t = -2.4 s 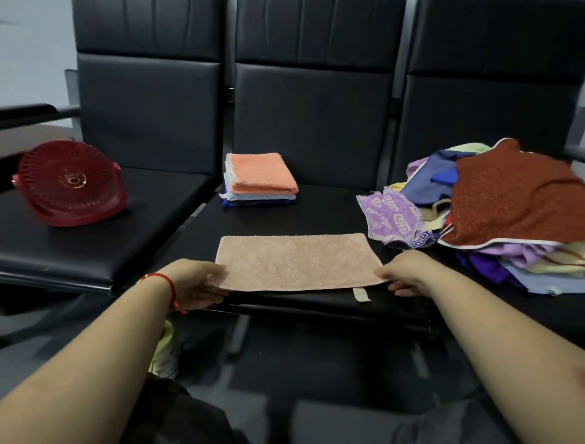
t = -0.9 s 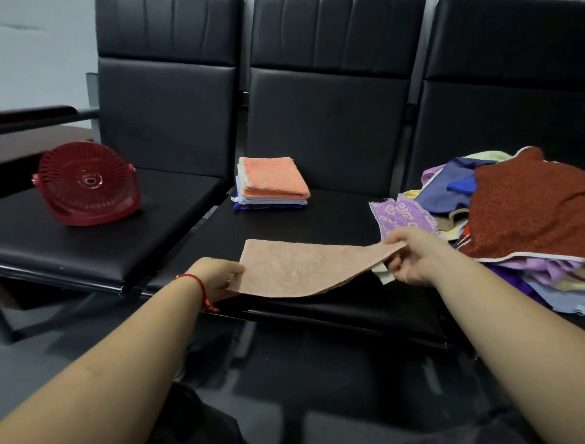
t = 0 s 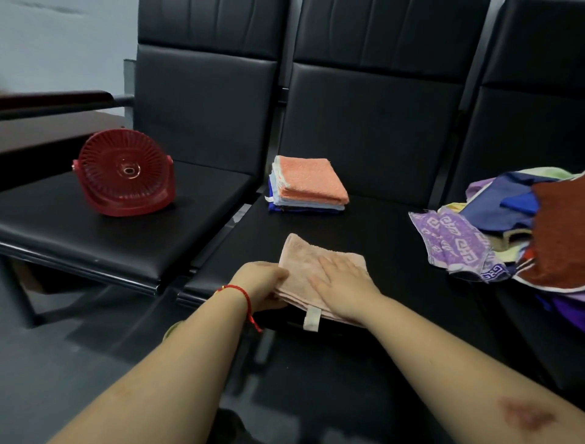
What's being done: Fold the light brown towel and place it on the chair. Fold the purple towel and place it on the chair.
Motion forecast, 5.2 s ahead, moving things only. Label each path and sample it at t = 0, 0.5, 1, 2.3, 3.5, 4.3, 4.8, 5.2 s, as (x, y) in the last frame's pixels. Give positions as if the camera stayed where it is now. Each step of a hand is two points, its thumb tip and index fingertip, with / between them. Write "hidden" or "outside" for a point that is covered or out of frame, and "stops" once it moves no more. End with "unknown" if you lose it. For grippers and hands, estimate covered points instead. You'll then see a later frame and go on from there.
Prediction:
light brown towel: (320, 277) (325, 278) (333, 235) (316, 173) stops
purple patterned towel: (455, 243) (455, 243) (455, 243) (455, 243) (380, 327) (415, 342) (385, 346) (387, 345)
left hand: (286, 275)/(291, 273) (292, 266)/(290, 264) (319, 247)/(310, 213) (472, 284)/(464, 255) (344, 244)/(356, 220) (327, 242)/(315, 263) (377, 245)/(369, 266) (419, 262)/(423, 284)
right hand: (311, 271)/(317, 253) (346, 266)/(376, 251) (367, 242)/(348, 226) (490, 293)/(493, 278) (443, 363)/(444, 368) (524, 333)/(562, 347) (457, 281)/(444, 276) (417, 274)/(429, 285)

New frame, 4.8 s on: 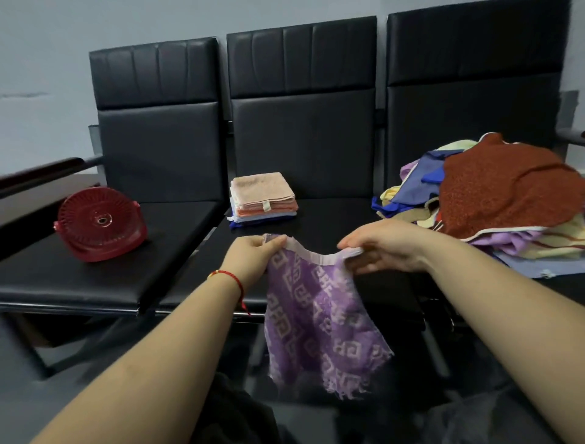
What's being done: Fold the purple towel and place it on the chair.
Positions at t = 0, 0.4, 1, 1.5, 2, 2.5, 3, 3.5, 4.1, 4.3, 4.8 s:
purple patterned towel: (318, 313) (318, 311) (321, 308) (321, 301) (335, 287) (330, 304) (332, 262) (333, 264) (332, 269) (338, 273) (329, 279)
left hand: (288, 236)/(288, 253) (320, 241)/(324, 257) (316, 233)/(335, 248) (331, 241)/(339, 246) (296, 252)/(301, 250) (288, 268)/(287, 274) (293, 231)/(299, 234) (292, 256)/(301, 251) (299, 254)/(287, 238) (330, 261)/(326, 244) (303, 267)/(273, 259)
right hand: (347, 249)/(336, 247) (314, 250)/(327, 257) (314, 236)/(320, 245) (319, 228)/(325, 257) (365, 269)/(355, 262) (366, 264)/(374, 270) (362, 212)/(357, 224) (361, 255)/(358, 253) (360, 257)/(373, 251) (336, 259)/(334, 253) (348, 276)/(363, 264)

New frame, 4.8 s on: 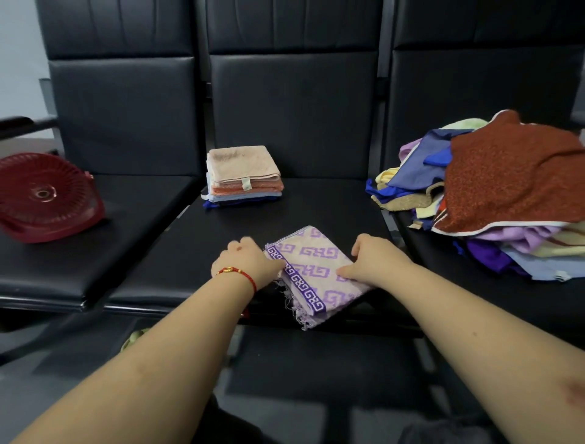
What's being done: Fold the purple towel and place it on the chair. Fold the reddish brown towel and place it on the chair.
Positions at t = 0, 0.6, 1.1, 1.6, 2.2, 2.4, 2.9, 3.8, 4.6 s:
purple patterned towel: (314, 273) (307, 273) (268, 206) (241, 156) stops
reddish brown towel: (512, 174) (512, 174) (512, 174) (512, 174) (512, 174) (512, 174) (516, 174) (509, 136) (326, 260)
left hand: (284, 259)/(250, 247) (290, 279)/(278, 257) (253, 211)/(250, 184) (230, 160)/(227, 144) (323, 160)/(318, 140) (415, 157)/(409, 143) (514, 222)/(498, 202) (491, 72)/(485, 75) (303, 160)/(308, 165)
right hand: (336, 271)/(354, 256) (328, 274)/(313, 252) (285, 207)/(281, 185) (257, 160)/(255, 144) (328, 168)/(332, 149) (423, 169)/(426, 149) (514, 224)/(521, 187) outside (414, 138)/(405, 173)

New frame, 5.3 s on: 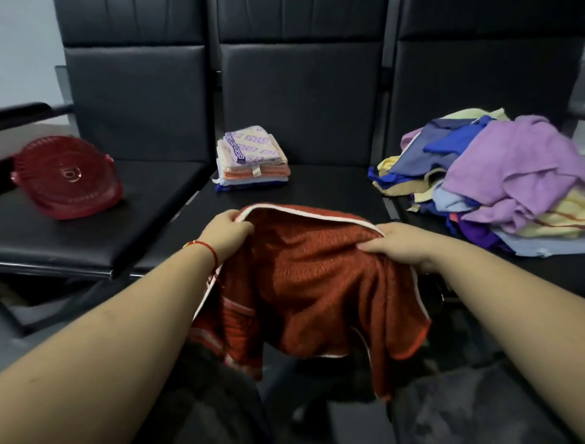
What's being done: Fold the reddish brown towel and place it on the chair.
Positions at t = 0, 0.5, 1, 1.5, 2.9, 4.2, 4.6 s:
reddish brown towel: (313, 279) (362, 306) (343, 275) (328, 288) (326, 272) (330, 286) (335, 297)
left hand: (251, 230)/(255, 223) (336, 289)/(343, 286) (335, 273)/(334, 285) (300, 198)/(315, 210) (267, 189)/(278, 203) (215, 227)/(228, 199) (205, 228)/(217, 225)
right hand: (353, 250)/(350, 251) (352, 262)/(344, 242) (392, 196)/(400, 198) (366, 202)/(376, 222) (387, 211)/(377, 195) (414, 255)/(415, 205) (429, 238)/(443, 245)

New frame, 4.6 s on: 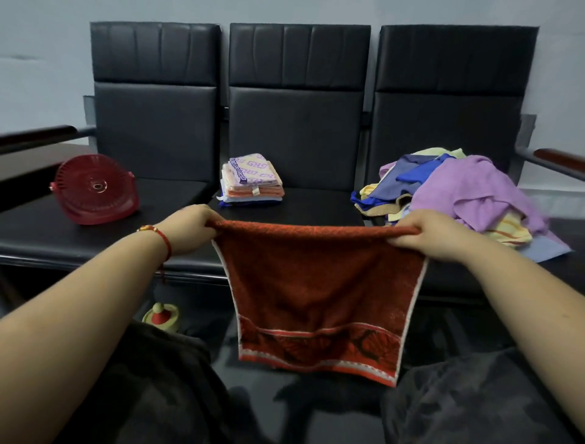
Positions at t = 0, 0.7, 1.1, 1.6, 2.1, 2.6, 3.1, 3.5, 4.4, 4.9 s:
reddish brown towel: (318, 295) (304, 315) (301, 270) (292, 256) (297, 245) (301, 240) (300, 241) (301, 239) (292, 239) (292, 239)
left hand: (217, 229)/(226, 227) (215, 235)/(205, 255) (251, 247)/(240, 232) (272, 231)/(260, 217) (272, 216)/(260, 214) (252, 225)/(230, 211) (224, 259)/(218, 280) (238, 264)/(242, 262) (219, 258)/(211, 259) (214, 255)/(215, 259)
right hand: (386, 241)/(396, 246) (386, 237)/(404, 252) (350, 242)/(349, 244) (316, 226)/(338, 204) (325, 217)/(334, 223) (335, 245)/(349, 218) (367, 272)/(375, 273) (370, 267)/(378, 270) (363, 270)/(361, 288) (355, 261)/(350, 272)

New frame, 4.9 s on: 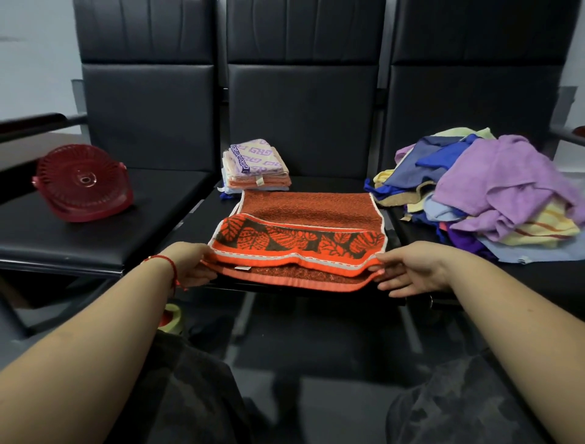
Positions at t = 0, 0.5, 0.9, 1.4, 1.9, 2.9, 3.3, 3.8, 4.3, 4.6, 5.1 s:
reddish brown towel: (302, 236) (308, 222) (318, 183) (320, 279) (309, 255) (311, 239) (311, 242) (307, 244) (311, 247) (310, 246) (305, 250)
left hand: (215, 255)/(215, 261) (201, 222)/(208, 224) (151, 106)/(153, 84) (213, 210)/(218, 211) (231, 187)/(237, 181) (219, 208)/(228, 208) (221, 260)/(223, 268) (315, 237)/(306, 221) (256, 233)/(240, 228) (235, 252)/(220, 259) (232, 261)/(228, 265)
right hand: (374, 261)/(369, 274) (410, 206)/(406, 206) (541, 83)/(529, 78) (412, 207)/(412, 203) (384, 185)/(376, 181) (398, 211)/(394, 206) (399, 257)/(399, 259) (313, 239)/(310, 226) (366, 235)/(385, 233) (377, 247)/(393, 258) (374, 207)/(371, 210)

